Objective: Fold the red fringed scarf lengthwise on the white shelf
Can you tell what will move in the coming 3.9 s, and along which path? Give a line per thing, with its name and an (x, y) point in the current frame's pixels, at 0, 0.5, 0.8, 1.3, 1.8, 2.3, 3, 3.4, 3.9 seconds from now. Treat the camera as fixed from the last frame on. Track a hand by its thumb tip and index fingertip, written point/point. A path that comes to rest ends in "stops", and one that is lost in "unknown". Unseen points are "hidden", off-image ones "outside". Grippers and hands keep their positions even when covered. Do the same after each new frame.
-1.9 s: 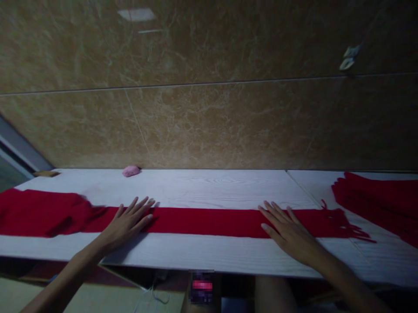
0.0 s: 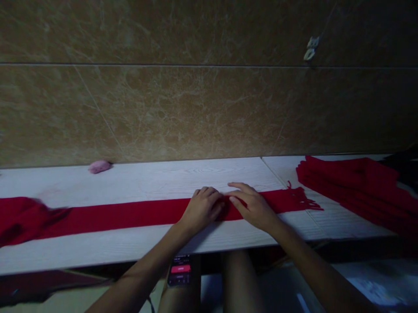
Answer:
red fringed scarf: (137, 214) (113, 218) (113, 218) (146, 230) (226, 194) outside (334, 196) (322, 197) (301, 195)
left hand: (222, 206)/(222, 201) (206, 211)/(206, 194) (162, 209)/(166, 196) (168, 206)/(155, 211) (190, 178)/(170, 187) (315, 175)/(280, 180) (297, 180)/(275, 186) (282, 189)/(261, 192) (279, 182)/(275, 191)
right hand: (230, 200)/(224, 197) (220, 210)/(219, 192) (219, 209)/(219, 192) (259, 190)/(254, 179) (280, 196)/(276, 185) (296, 185)/(284, 179) (323, 182)/(299, 175) (291, 208)/(299, 183) (289, 208)/(299, 181)

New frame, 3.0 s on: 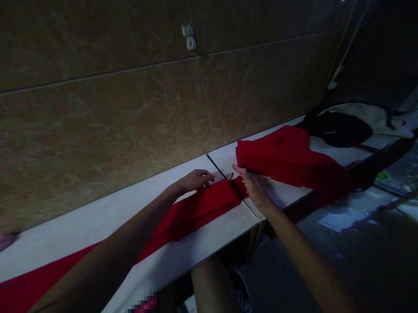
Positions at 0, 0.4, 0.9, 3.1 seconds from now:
red fringed scarf: (199, 204) (167, 221) (167, 218) (156, 205)
left hand: (220, 175)/(212, 184) (199, 194)/(190, 201) (196, 187)/(201, 196) (183, 171)/(194, 177)
right hand: (241, 168)/(230, 165) (222, 206)/(225, 177) (224, 204)/(226, 174) (214, 200)/(222, 177)

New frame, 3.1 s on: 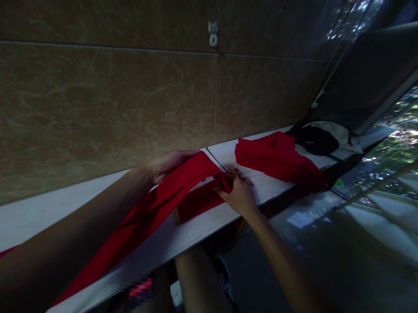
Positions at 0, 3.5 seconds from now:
red fringed scarf: (180, 181) (63, 255)
left hand: (199, 156)/(210, 162) (22, 234)/(41, 219)
right hand: (218, 187)/(226, 168) (192, 183)/(190, 175)

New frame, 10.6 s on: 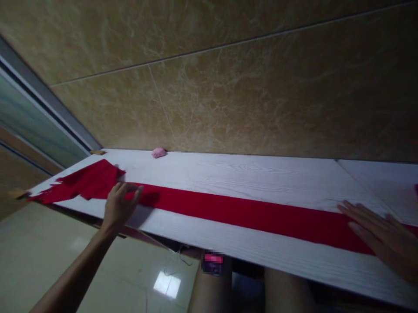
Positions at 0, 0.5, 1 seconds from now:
red fringed scarf: (196, 204) (232, 211) (232, 211)
left hand: (144, 188)/(141, 192) (223, 215)/(229, 195) (245, 217)/(253, 194)
right hand: (356, 231)/(336, 212) (322, 228)/(311, 205) (278, 218)/(275, 198)

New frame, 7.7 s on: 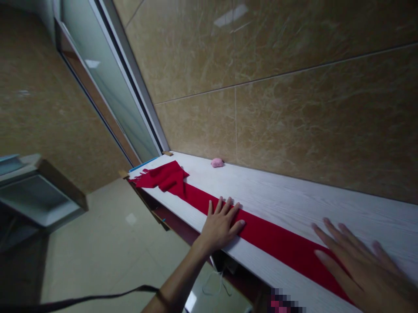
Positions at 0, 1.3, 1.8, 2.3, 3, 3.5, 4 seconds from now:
red fringed scarf: (274, 241) (251, 235) (271, 245) (271, 245) (340, 281) (338, 271) hidden
left hand: (245, 223)/(240, 204) (183, 194)/(187, 193) unknown
right hand: (305, 251)/(294, 226) (291, 267)/(275, 242) (305, 272)/(295, 242) outside/(332, 290) unknown

